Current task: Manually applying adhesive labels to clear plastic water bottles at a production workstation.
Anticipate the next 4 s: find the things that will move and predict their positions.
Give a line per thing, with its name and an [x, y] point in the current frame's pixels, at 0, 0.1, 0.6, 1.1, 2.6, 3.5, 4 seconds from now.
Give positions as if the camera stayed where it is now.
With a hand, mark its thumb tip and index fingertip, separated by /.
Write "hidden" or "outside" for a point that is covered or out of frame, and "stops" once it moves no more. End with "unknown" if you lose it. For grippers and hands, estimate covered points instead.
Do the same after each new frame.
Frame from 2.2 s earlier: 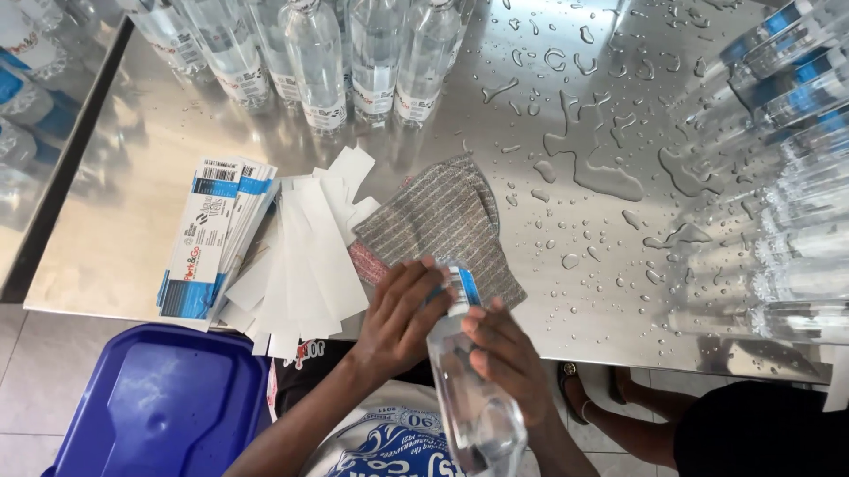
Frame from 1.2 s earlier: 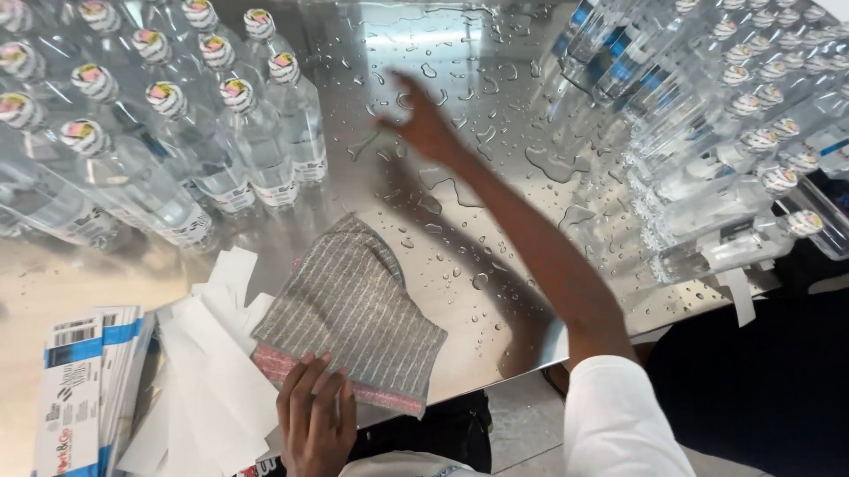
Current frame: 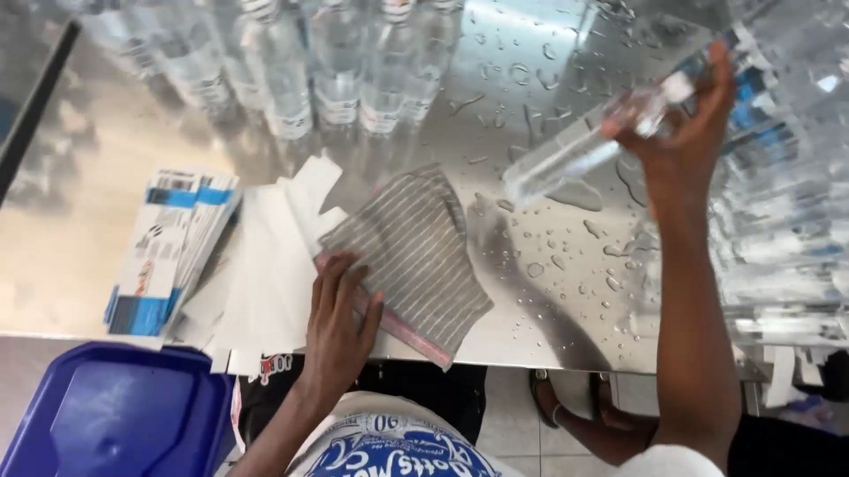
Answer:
clear plastic water bottle: [594, 143] [535, 190] [412, 248] [409, 251] [392, 246] stops
blue and white adhesive label: hidden hidden hidden hidden hidden [304, 294] [421, 327]
grey striped cloth: [409, 262] [409, 262] [409, 262] [429, 265] [409, 260] stops
left hand: [379, 293]/[371, 271] [365, 291]/[352, 263] [345, 261]/[326, 255] [392, 254]/[381, 247] [195, 277]/[167, 248] [274, 300]/[278, 295] [385, 301]/[385, 274]
right hand: [603, 125]/[721, 42] [557, 167]/[627, 80] [400, 213]/[420, 145] [463, 296]/[460, 258] [518, 307]/[516, 296] [425, 325]/[433, 288] [433, 311]/[436, 280]

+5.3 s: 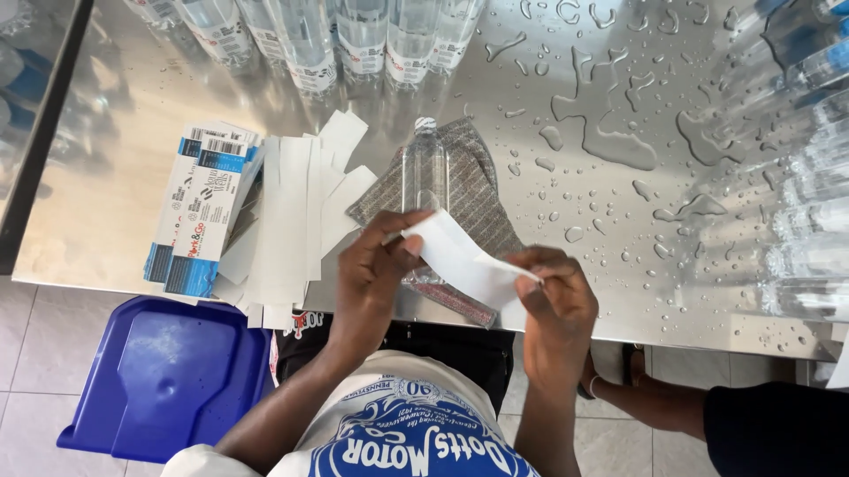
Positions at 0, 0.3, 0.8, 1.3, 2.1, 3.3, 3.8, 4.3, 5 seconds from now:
blue and white adhesive label: [467, 262] [472, 302] [570, 279] [489, 292] [513, 268] [511, 258] [447, 210] [481, 276] [443, 248]
left hand: [410, 241]/[427, 214] [472, 257]/[466, 214] [517, 405]/[545, 300] [502, 325]/[513, 271] [442, 357]/[469, 225] [476, 326]/[477, 259] [401, 226]/[398, 202] [397, 228]/[399, 180] [417, 239]/[402, 224]
right hand: [525, 283]/[533, 273] [564, 306]/[562, 267] [552, 343]/[553, 331] [478, 309]/[484, 294] [535, 306]/[537, 294] [551, 282]/[566, 262] [505, 286]/[490, 292] [498, 268]/[511, 256] [477, 242]/[487, 246]

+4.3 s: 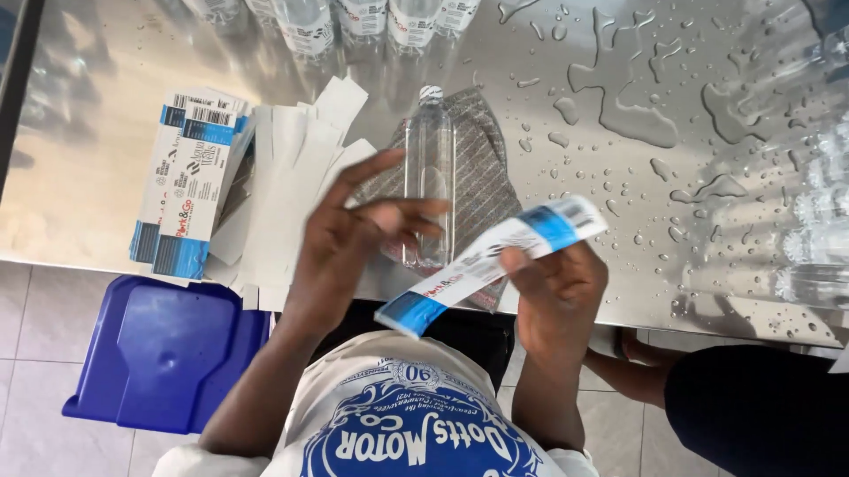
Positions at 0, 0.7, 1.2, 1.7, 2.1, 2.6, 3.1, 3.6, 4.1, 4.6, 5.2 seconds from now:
clear plastic water bottle: [428, 179] [428, 179] [428, 179] [435, 173] [458, 176] [379, 193] [398, 230] [507, 285] [579, 294] [447, 324] [396, 14]
blue and white adhesive label: [488, 262] [447, 233] [440, 232] [438, 230] [455, 237] [456, 224] [440, 271] [464, 246] [488, 221] [429, 226] [397, 129]
left hand: [398, 212]/[399, 156] [418, 221]/[403, 203] [411, 218]/[396, 200] [418, 218]/[402, 185] [427, 237]/[417, 203] [393, 174]/[369, 135] [457, 252]/[418, 171] [557, 348]/[566, 251] [484, 271]/[491, 253] [422, 272]/[415, 248] [414, 240]/[396, 208]
right hand: [506, 254]/[521, 241] [482, 222]/[494, 226] [471, 221]/[482, 225] [467, 223]/[479, 222] [453, 271]/[504, 227] [473, 260]/[534, 209] [409, 307]/[461, 194] [473, 306]/[499, 244] [523, 311]/[594, 263] [450, 316]/[449, 301] [367, 57]/outside

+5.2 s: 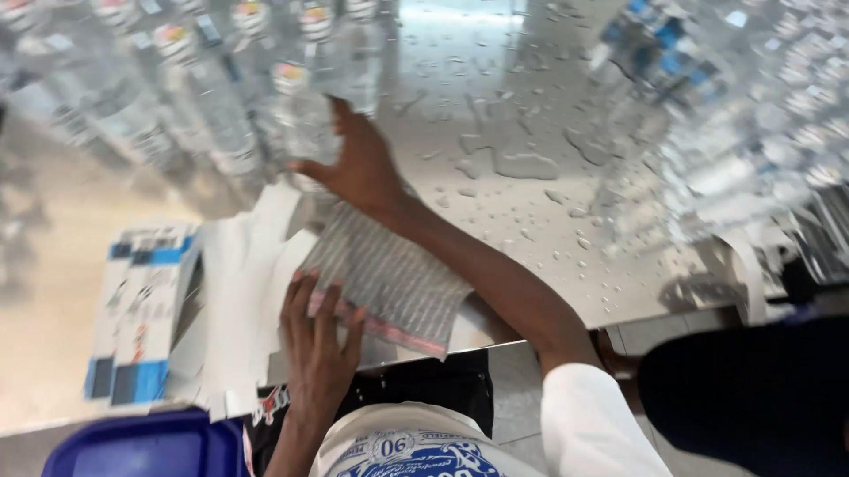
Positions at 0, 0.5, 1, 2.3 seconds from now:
clear plastic water bottle: [306, 133] [281, 124] stops
blue and white adhesive label: [327, 218] [296, 166] stops
left hand: [361, 308]/[338, 283] [357, 306]/[347, 294] [349, 312]/[350, 304] [326, 272]/[316, 268]
right hand: [288, 168]/[325, 93] [536, 51]/[579, 21] [673, 25]/outside [418, 231]/[418, 190]

